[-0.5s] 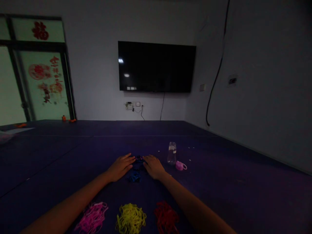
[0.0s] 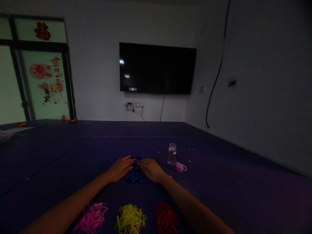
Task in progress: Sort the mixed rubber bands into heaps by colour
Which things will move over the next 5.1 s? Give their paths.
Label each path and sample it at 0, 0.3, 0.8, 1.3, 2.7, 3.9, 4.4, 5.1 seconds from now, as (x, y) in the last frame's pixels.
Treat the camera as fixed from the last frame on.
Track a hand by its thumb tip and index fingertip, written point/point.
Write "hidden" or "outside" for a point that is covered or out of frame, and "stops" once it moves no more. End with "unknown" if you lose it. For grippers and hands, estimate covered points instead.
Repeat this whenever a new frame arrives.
left hand: (132, 168)/(136, 163) (131, 166)/(135, 163) (133, 169)/(137, 165) (132, 167)/(135, 165) (133, 171)/(137, 168) (134, 173)/(140, 165) (134, 173)/(140, 166) (133, 173)/(140, 168)
right hand: (141, 168)/(136, 165) (142, 167)/(137, 167) (143, 169)/(136, 166) (143, 169)/(136, 166) (144, 171)/(137, 170) (145, 171)/(139, 171) (145, 171)/(141, 172) (145, 170)/(142, 171)

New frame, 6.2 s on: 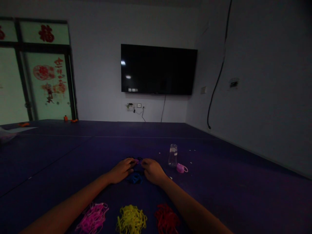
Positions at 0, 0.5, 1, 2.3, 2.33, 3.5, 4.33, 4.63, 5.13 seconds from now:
pink rubber band: (137, 162) (139, 163) (138, 163) (136, 160) (136, 160) (133, 161) (99, 202) hidden hidden
left hand: (133, 171)/(139, 164) (135, 166)/(139, 164) (135, 168)/(140, 166) (132, 161)/(136, 162) (132, 161)/(136, 161) (134, 162)/(134, 161) (104, 198)/(106, 199) (128, 167)/(132, 168) (131, 168)/(134, 169)
right hand: (146, 171)/(141, 169) (145, 172)/(141, 171) (145, 172)/(141, 171) (146, 169)/(141, 166) (146, 169)/(141, 166) (139, 173)/(132, 166) (139, 173)/(133, 162) (143, 168)/(136, 160) (155, 164)/(149, 160)

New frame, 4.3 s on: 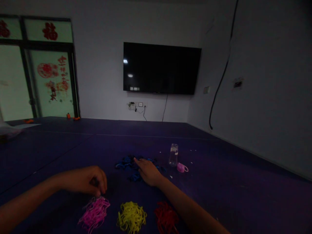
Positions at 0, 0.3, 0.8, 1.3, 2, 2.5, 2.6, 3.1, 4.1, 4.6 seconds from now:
left hand: (106, 193)/(107, 194) (130, 165)/(133, 166) (132, 166)/(134, 166) (130, 162)/(131, 164) (132, 168)/(136, 167) (130, 165)/(135, 166) (128, 165)/(134, 165) (129, 164)/(132, 166) stops
right hand: (140, 171)/(134, 160) (144, 166)/(137, 158) (156, 162)/(150, 158) (153, 164)/(148, 161) (151, 166)/(145, 162) (149, 167)/(139, 162) (149, 167)/(140, 162) (150, 165)/(145, 162) (149, 165)/(140, 162) (149, 166)/(142, 165)

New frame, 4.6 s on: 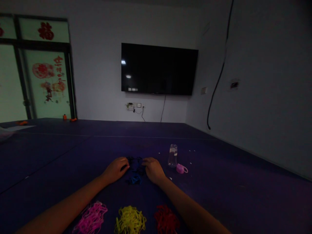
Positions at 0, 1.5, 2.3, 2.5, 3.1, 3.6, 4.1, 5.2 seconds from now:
pink rubber band: hidden (131, 165) (130, 166) (126, 168) (91, 204) hidden hidden hidden
left hand: (129, 166)/(129, 169) (129, 168)/(131, 169) (128, 169)/(132, 170) (127, 168)/(127, 172) (89, 203)/(93, 203) (99, 186)/(91, 199) (123, 159)/(123, 160) (118, 157)/(118, 164)
right hand: (148, 168)/(141, 167) (138, 176)/(129, 169) (139, 175)/(130, 169) (142, 172)/(134, 167) (143, 170)/(137, 168) (161, 156)/(156, 153) (142, 169)/(138, 174) (132, 172)/(129, 169)

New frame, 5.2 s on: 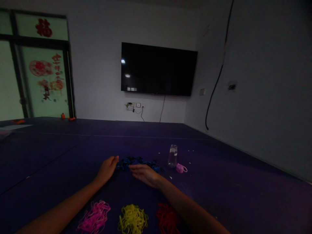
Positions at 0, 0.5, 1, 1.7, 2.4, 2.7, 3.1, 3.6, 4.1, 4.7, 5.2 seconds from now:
left hand: (118, 156)/(118, 164) (119, 155)/(120, 166) (115, 153)/(117, 164) (120, 156)/(122, 164) (128, 170)/(132, 173) (129, 170)/(133, 169) (125, 165)/(124, 171) (126, 171)/(127, 174) (127, 170)/(128, 173) (128, 173)/(132, 169) (127, 171)/(130, 166)

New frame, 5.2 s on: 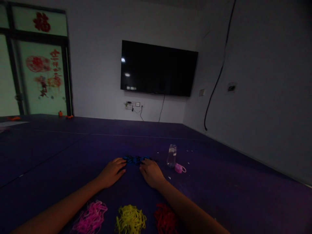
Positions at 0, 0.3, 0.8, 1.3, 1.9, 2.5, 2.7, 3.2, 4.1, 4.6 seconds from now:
blue rubber band: hidden hidden hidden hidden hidden hidden hidden hidden (127, 170) (125, 176)
left hand: (125, 170)/(128, 166) (125, 169)/(128, 165) (125, 171)/(131, 168) (125, 168)/(130, 169) (122, 170)/(131, 169) (123, 170)/(129, 168) (124, 168)/(128, 170) (123, 169)/(128, 170) (126, 168)/(124, 176) (121, 158)/(122, 170)
right hand: (141, 168)/(138, 169) (144, 165)/(142, 167) (142, 166)/(141, 170) (142, 166)/(142, 169) (142, 167)/(141, 170) (135, 169)/(131, 168) (134, 170)/(131, 169) (133, 172)/(130, 171) (131, 173)/(128, 178) (130, 170)/(126, 178)

